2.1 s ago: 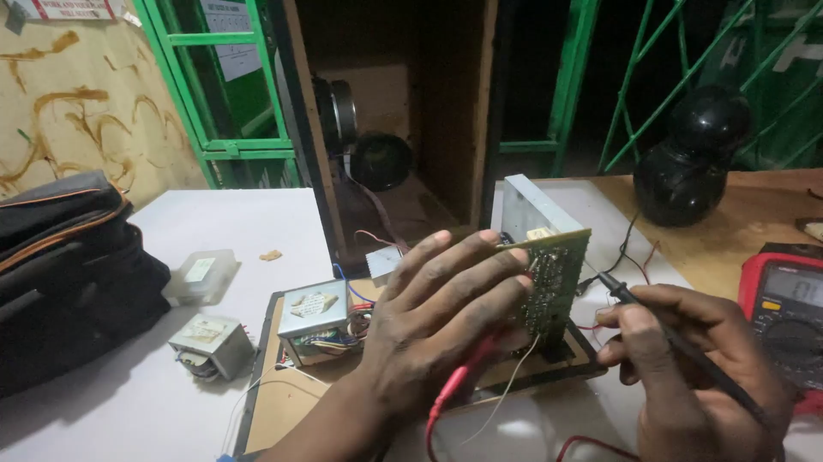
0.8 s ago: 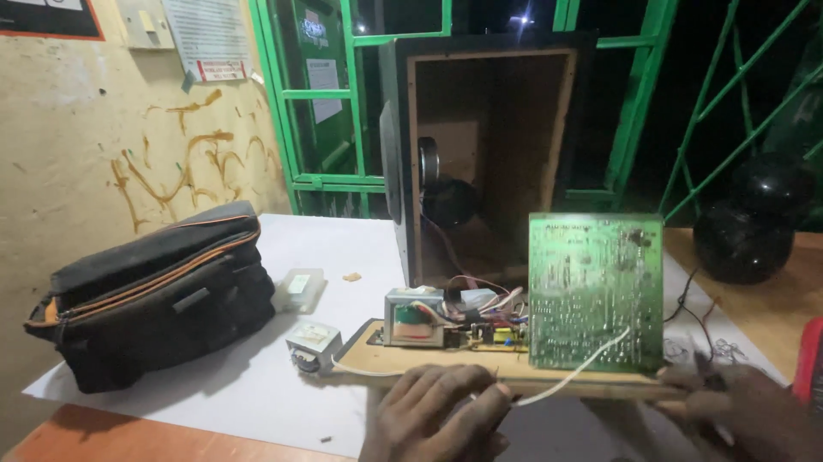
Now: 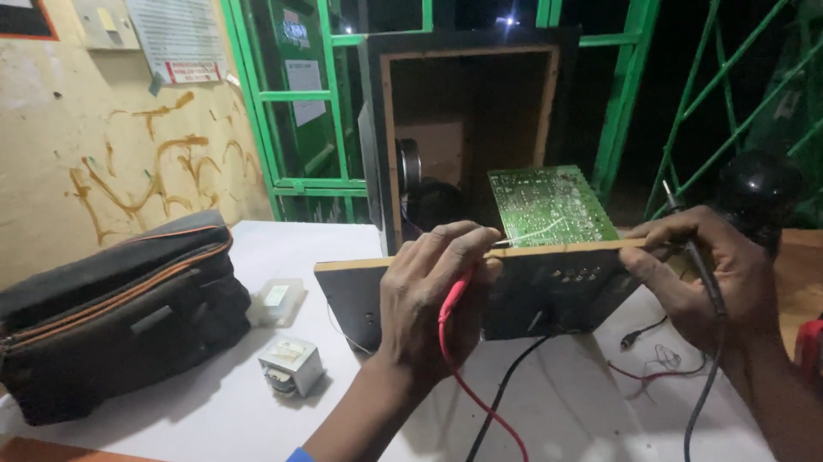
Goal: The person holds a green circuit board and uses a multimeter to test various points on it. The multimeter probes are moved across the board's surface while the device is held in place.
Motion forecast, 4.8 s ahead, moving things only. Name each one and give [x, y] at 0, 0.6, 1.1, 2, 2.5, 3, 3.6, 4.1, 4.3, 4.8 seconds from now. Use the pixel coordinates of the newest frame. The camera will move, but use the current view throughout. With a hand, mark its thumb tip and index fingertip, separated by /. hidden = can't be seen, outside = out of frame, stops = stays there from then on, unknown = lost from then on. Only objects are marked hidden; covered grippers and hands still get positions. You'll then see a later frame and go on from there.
red multimeter probe: [459, 285] [451, 253] [454, 287] [514, 346] [520, 317] [524, 321] [529, 309] [533, 282] [534, 280] [524, 301]
black multimeter probe: [692, 246] [709, 258] [706, 268] [654, 316] [648, 313] [650, 314] [652, 302] [631, 301] [630, 307] [638, 307]
left hand: [491, 261]/[498, 241] [478, 227]/[480, 207] [479, 258]/[487, 227] [546, 317]/[547, 293] [542, 308]/[547, 284] [544, 312]/[558, 287] [550, 301]/[557, 279] [545, 289]/[551, 273] [542, 289]/[553, 269] [544, 290]/[551, 264]
right hand: [627, 250]/[647, 247] [640, 231]/[685, 228] [643, 251]/[682, 231] [680, 300]/[634, 290] [669, 296]/[632, 290] [657, 302]/[625, 297] [657, 276]/[629, 295] [637, 292]/[615, 287] [635, 302]/[623, 307] [644, 292]/[630, 301]

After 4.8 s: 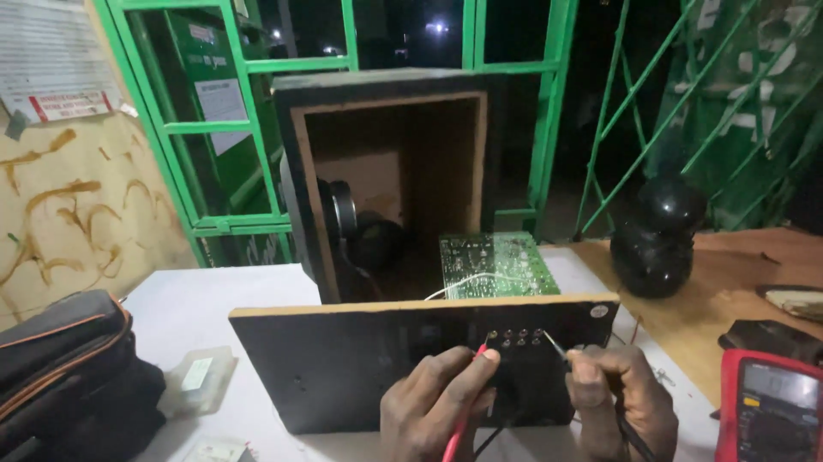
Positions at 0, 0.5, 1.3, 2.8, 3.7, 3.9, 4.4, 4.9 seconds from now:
red multimeter probe: [468, 398] [476, 389] [496, 357] [497, 374] [491, 382] stops
black multimeter probe: [581, 376] [674, 338] [542, 237] [537, 221] [546, 223] [545, 224] [540, 227] [537, 223]
left hand: [488, 380]/[493, 353] [488, 376]/[494, 356] [510, 359]/[505, 354] [491, 297]/[484, 312] [487, 330]/[490, 335] [484, 337]/[490, 337] [490, 329]/[489, 333] [509, 327]/[520, 312]
right hand: [586, 363]/[573, 365] [654, 304]/[621, 308] [528, 235]/[507, 241] [519, 216]/[511, 228] [534, 215]/[514, 232] [534, 214]/[512, 232] [530, 218]/[517, 231] [529, 217]/[511, 226]

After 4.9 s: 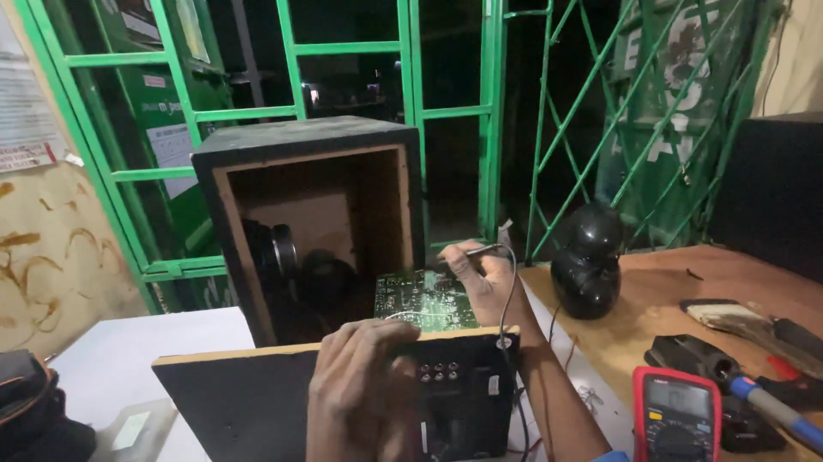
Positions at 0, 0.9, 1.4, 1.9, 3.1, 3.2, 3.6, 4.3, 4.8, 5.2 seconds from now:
black amplifier panel with green circuit board: [341, 400] [349, 402] stops
black multimeter probe: [460, 255] [571, 318] [569, 334] [565, 339] [466, 262] [468, 263] [465, 263] [460, 265] stops
right hand: [450, 251]/[440, 259] [582, 301]/[546, 307] [620, 351]/[591, 346] [586, 324]/[544, 330] [453, 253]/[450, 268] [453, 254]/[449, 266] [455, 252]/[443, 269] [452, 256]/[443, 272] stops

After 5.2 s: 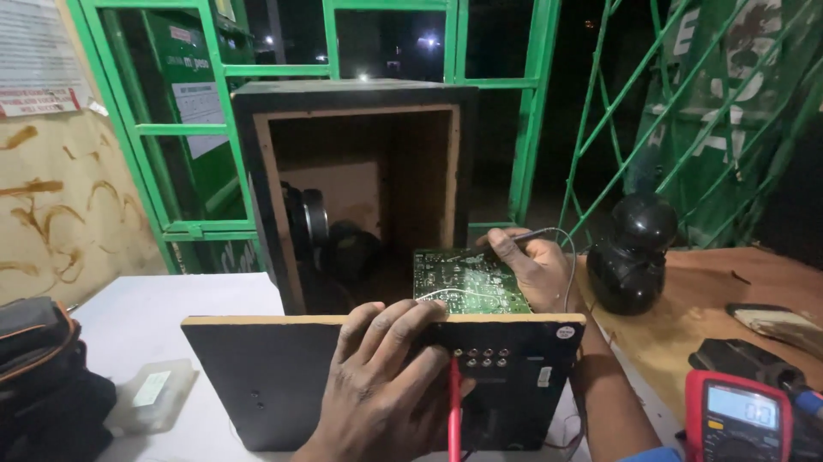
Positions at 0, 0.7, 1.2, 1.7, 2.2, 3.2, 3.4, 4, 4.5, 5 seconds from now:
black multimeter probe: [502, 243] [528, 244] [528, 243] [528, 243] [530, 243] [530, 238] [531, 238] [530, 238] [491, 262] [483, 262]
left hand: [456, 362]/[439, 365] [471, 371]/[440, 365] [473, 371]/[440, 368] [474, 374]/[438, 371] [473, 373]/[439, 369] [473, 371]/[443, 366] [473, 370]/[441, 368] [475, 375]/[438, 369] [462, 367]/[440, 363] [471, 370]/[440, 364]
right hand: [493, 232]/[478, 249] [534, 224]/[518, 246] [531, 226]/[516, 244] [529, 226]/[515, 245] [528, 226]/[515, 245] [524, 227]/[507, 243] [526, 225]/[508, 242] [534, 223]/[517, 238] [486, 269]/[469, 259] [475, 264]/[464, 262]

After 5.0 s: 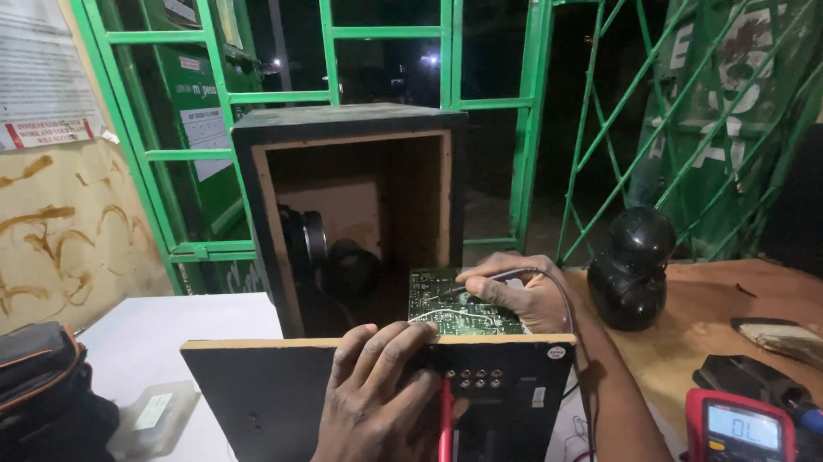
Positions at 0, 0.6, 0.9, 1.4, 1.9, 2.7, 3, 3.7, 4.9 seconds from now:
black multimeter probe: [478, 282] [478, 279] [494, 270] [495, 275] [493, 277] stops
right hand: [470, 284]/[460, 282] [474, 276]/[463, 276] [478, 270]/[472, 274] [481, 273]/[470, 279] [479, 273]/[466, 279] [490, 269]/[476, 276] [481, 276]/[473, 281] [479, 275]/[471, 279] [486, 271]/[477, 275]

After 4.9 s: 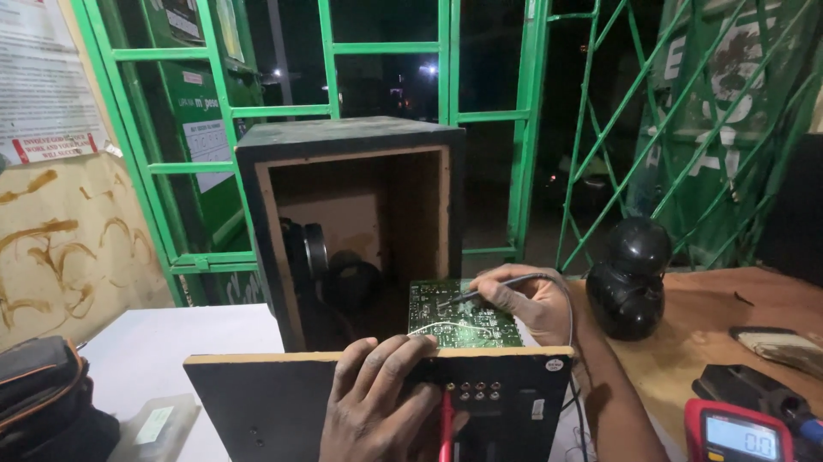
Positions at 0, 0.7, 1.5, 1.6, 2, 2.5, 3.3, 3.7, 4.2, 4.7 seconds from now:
left hand: [466, 403]/[437, 403] [465, 404]/[435, 402] [465, 406]/[436, 400] [463, 404]/[436, 402] [464, 404]/[437, 400] [464, 402]/[438, 397] [465, 398]/[441, 403] [465, 401]/[439, 409] [464, 403]/[432, 414] [469, 410]/[432, 419]

